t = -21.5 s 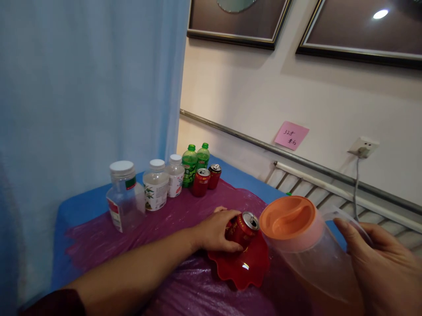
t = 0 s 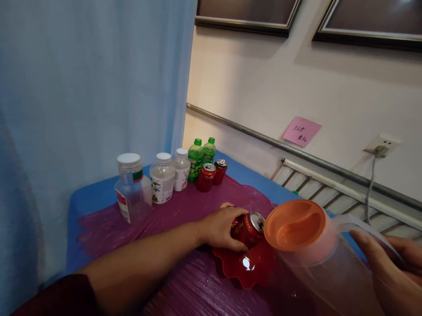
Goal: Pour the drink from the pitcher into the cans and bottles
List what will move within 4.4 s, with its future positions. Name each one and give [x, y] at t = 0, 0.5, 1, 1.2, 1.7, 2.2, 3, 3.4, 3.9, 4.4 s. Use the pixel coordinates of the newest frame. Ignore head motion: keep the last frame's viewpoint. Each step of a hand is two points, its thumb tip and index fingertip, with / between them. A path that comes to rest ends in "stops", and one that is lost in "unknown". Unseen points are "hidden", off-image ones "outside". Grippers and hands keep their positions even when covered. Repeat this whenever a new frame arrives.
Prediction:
clear pitcher with orange lid: hidden [315, 256] [304, 240] [307, 237] [311, 231] [329, 247] stops
red drink can: [249, 230] [246, 229] [245, 229] [243, 226] [246, 220] [245, 220] [249, 228] [251, 233] [259, 251] [260, 252]
left hand: [248, 256]/[252, 220] [246, 256]/[252, 220] [240, 253]/[250, 218] [239, 248]/[251, 215] [247, 234]/[252, 209] [245, 236]/[251, 209] unknown

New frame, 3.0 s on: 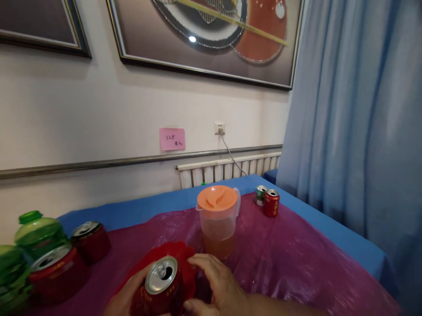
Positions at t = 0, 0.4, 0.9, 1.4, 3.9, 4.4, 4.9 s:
red drink can: [155, 290] [158, 293] [165, 307] [170, 305] [291, 218] stops
red drink can: [59, 275] [59, 275] [59, 275] [59, 275] [46, 288] [56, 281] [104, 275]
right hand: [186, 315]/[186, 265] outside/[184, 272] outside/[180, 275] outside/[177, 279] unknown

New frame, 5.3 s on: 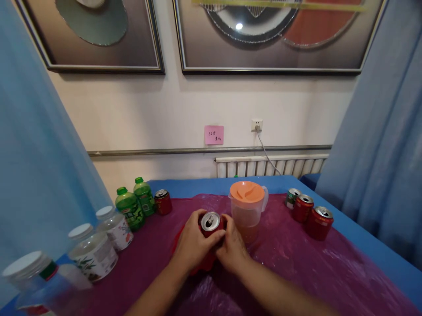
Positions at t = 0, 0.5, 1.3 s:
red drink can: [211, 232] [204, 234] [190, 226]
left hand: [220, 231]/[207, 213] [207, 247]/[212, 221] [199, 232]/[194, 213]
right hand: [209, 243]/[221, 217] [209, 257]/[211, 228] [261, 189]/[263, 202]

